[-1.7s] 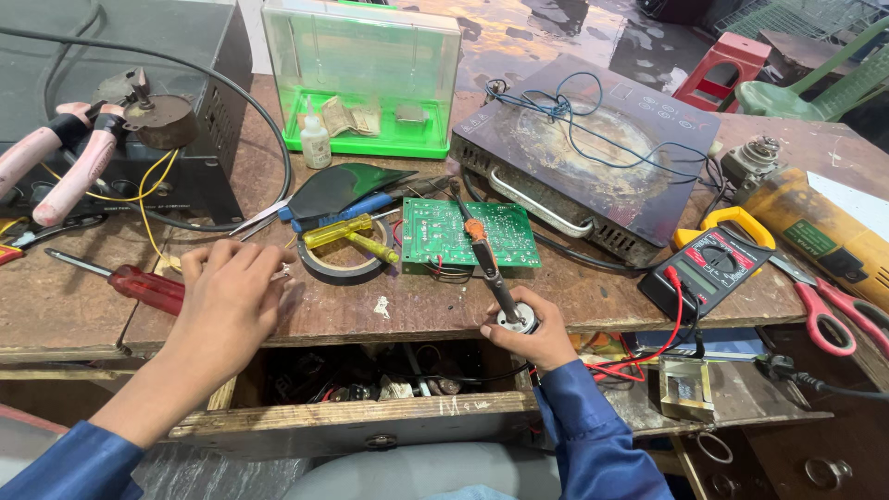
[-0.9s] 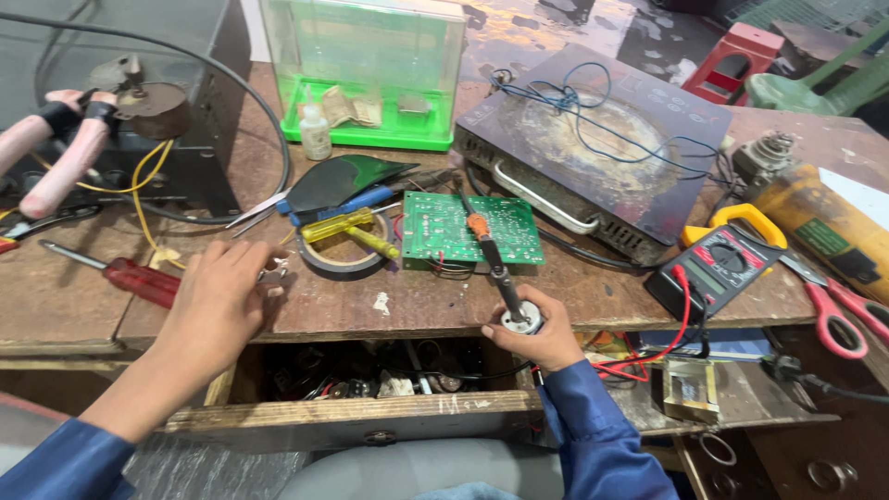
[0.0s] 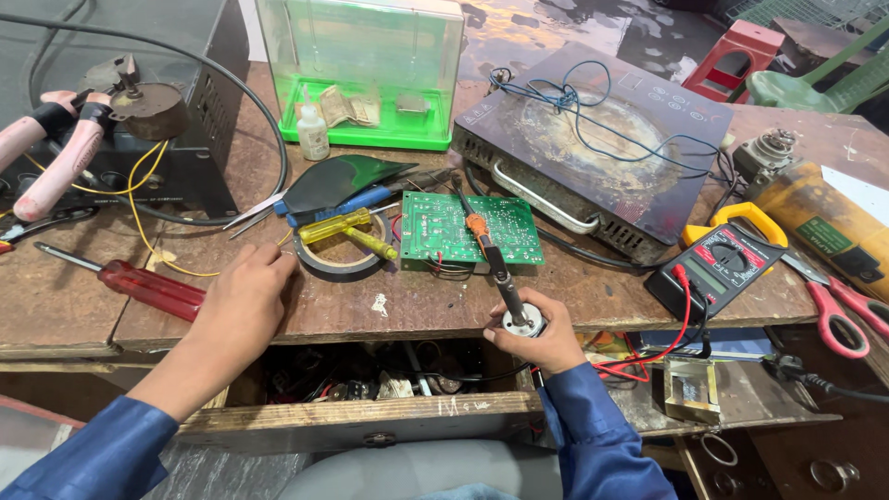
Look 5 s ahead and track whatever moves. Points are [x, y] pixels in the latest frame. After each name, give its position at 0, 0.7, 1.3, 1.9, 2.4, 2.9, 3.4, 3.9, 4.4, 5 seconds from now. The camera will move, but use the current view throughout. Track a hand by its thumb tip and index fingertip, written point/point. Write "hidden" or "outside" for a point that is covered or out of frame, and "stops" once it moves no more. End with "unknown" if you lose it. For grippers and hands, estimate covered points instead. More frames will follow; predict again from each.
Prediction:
small round motor with long dark shaft: [520, 315] [511, 323] [507, 324] [510, 324] [512, 323] [514, 324] [516, 324] [518, 324] [515, 329] [510, 334]
left hand: [274, 288]/[289, 273] [474, 333]/[476, 322] [485, 336]/[496, 319] [494, 327]/[483, 302] [493, 331]/[483, 291] [500, 330]/[486, 291] [504, 331]/[490, 293] [447, 302]/[443, 286] [273, 287]/[266, 273] [274, 302]/[270, 280]
right hand: [492, 336]/[499, 315] [484, 343]/[490, 322] [481, 343]/[484, 317] [486, 342]/[488, 315] [488, 342]/[491, 316] [490, 342]/[492, 316] [491, 343]/[491, 312] [494, 345]/[491, 314] [489, 351]/[487, 321] [483, 355]/[485, 330]

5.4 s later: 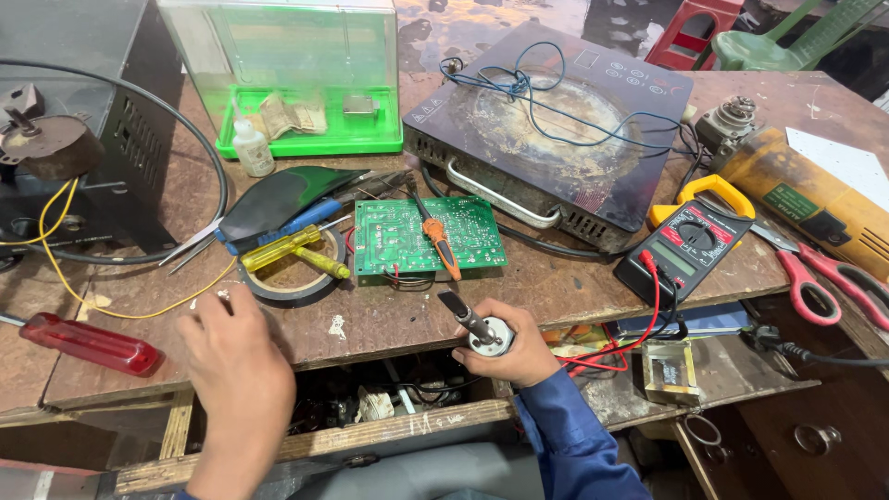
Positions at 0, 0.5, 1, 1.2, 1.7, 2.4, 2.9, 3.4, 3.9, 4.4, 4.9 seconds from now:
small round motor with long dark shaft: [485, 332] [487, 334] [484, 335] [483, 333] [484, 333] [486, 330] [489, 317] stops
small metal screw: [222, 294] [424, 297] hidden hidden hidden hidden hidden hidden hidden hidden hidden
left hand: [254, 334]/[243, 304] [416, 304]/[419, 293] [459, 324]/[476, 283] [459, 327]/[476, 282] [462, 322]/[478, 285] [457, 323]/[488, 284] [468, 316]/[487, 272] [460, 303]/[483, 267] [457, 310]/[481, 273] [462, 306]/[475, 246] [460, 308]/[473, 244]
right hand: [459, 357]/[464, 336] [460, 359]/[466, 337] [466, 357]/[457, 318] [464, 358]/[461, 329] [463, 358]/[463, 335] [467, 353]/[461, 324] [469, 344]/[473, 325] [470, 334]/[466, 308] stops

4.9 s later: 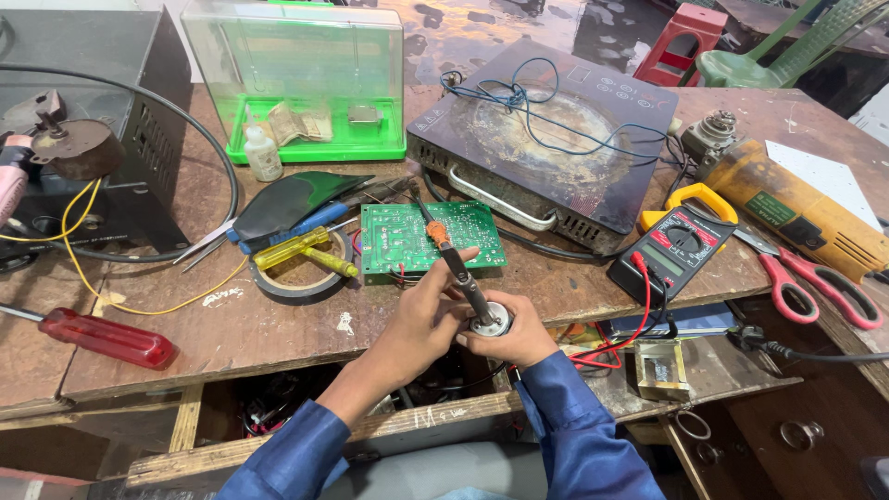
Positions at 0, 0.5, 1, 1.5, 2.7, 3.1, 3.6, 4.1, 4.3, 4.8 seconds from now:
red-handled screwdriver: [86, 332] [86, 332] [86, 332] [86, 332] [411, 242] [463, 216] [456, 219] [448, 216] stops
left hand: [459, 310]/[471, 248] [461, 310]/[483, 256] [391, 289]/[415, 238] [74, 381]/[124, 322] [452, 195]/[327, 103] [508, 197]/[434, 110] [497, 203]/[426, 124] [487, 200]/[413, 124] stops
right hand: [465, 340]/[462, 313] [466, 341]/[463, 315] [468, 333]/[472, 315] [467, 336]/[471, 310] [479, 333]/[475, 300] stops

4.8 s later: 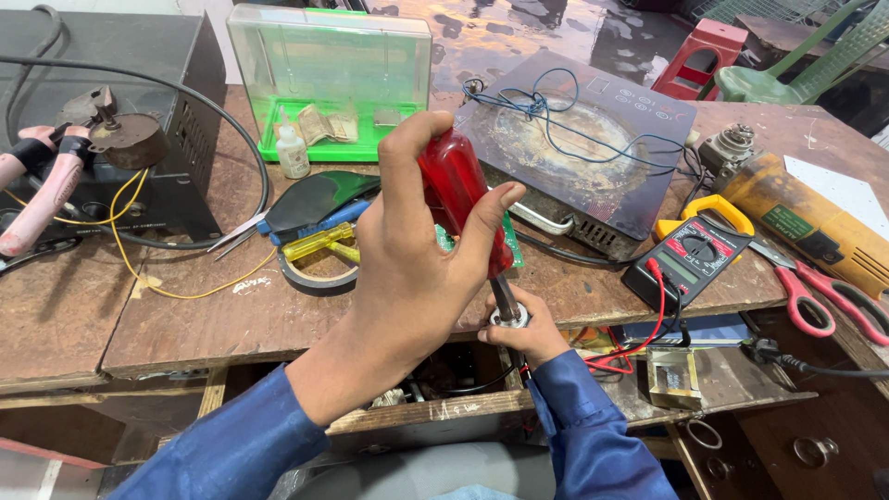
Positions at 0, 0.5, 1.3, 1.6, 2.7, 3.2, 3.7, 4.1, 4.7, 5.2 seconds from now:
red-handled screwdriver: [469, 212] [479, 217] [507, 217] [509, 209] [524, 203] [518, 202] [512, 200] stops
left hand: [510, 194]/[442, 125] [524, 208]/[459, 131] [542, 175]/[519, 112] [536, 157]/[523, 107] [539, 144]/[549, 99] [528, 142]/[548, 93] [499, 120]/[527, 89] [508, 130]/[532, 97] [514, 122]/[528, 99] [509, 117]/[513, 93]

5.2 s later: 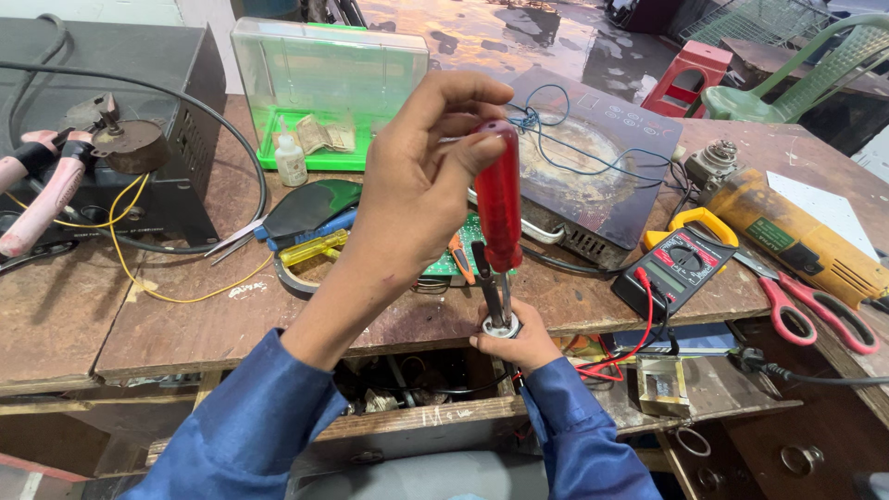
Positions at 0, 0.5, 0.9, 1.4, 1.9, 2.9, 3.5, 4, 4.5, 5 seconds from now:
red-handled screwdriver: [500, 212] [503, 219] [495, 214] [501, 211] [503, 216] [501, 214] [499, 215] [502, 217] [503, 220] [510, 233]
left hand: [502, 129]/[506, 106] [515, 154]/[519, 118] [488, 150]/[506, 112] [497, 155]/[519, 105] [495, 155]/[532, 128] [506, 146]/[513, 111] [492, 142]/[513, 117] [500, 146]/[511, 121] [486, 167]/[503, 128] [537, 188]/[519, 144]

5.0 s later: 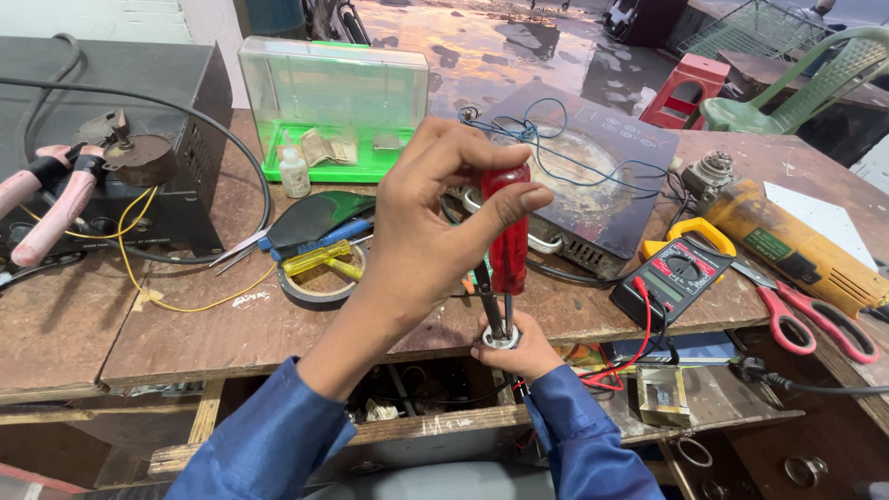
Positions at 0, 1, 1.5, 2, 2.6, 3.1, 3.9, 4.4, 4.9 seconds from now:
small round motor with long dark shaft: [499, 332] [503, 332] [500, 331] [506, 324] [509, 312] [492, 315] [480, 322] [486, 323] [487, 328]
red-handled screwdriver: [508, 243] [497, 230] [491, 230] [472, 229] [432, 291] [414, 320] [411, 321] [417, 336] [419, 240]
left hand: [534, 199]/[516, 157] [476, 173]/[512, 130] [507, 171]/[498, 134] [494, 177]/[471, 116] [493, 269]/[508, 235] [473, 259]/[484, 225] [458, 243]/[454, 220] [465, 243]/[458, 222] [408, 116]/[388, 122]
right hand: [476, 356]/[483, 331] [481, 357]/[486, 335] [480, 357]/[483, 334] [489, 350]/[486, 323] [482, 336]/[492, 310] [470, 337]/[468, 314] [452, 325]/[494, 305] [456, 329]/[480, 316] [458, 334]/[477, 325]

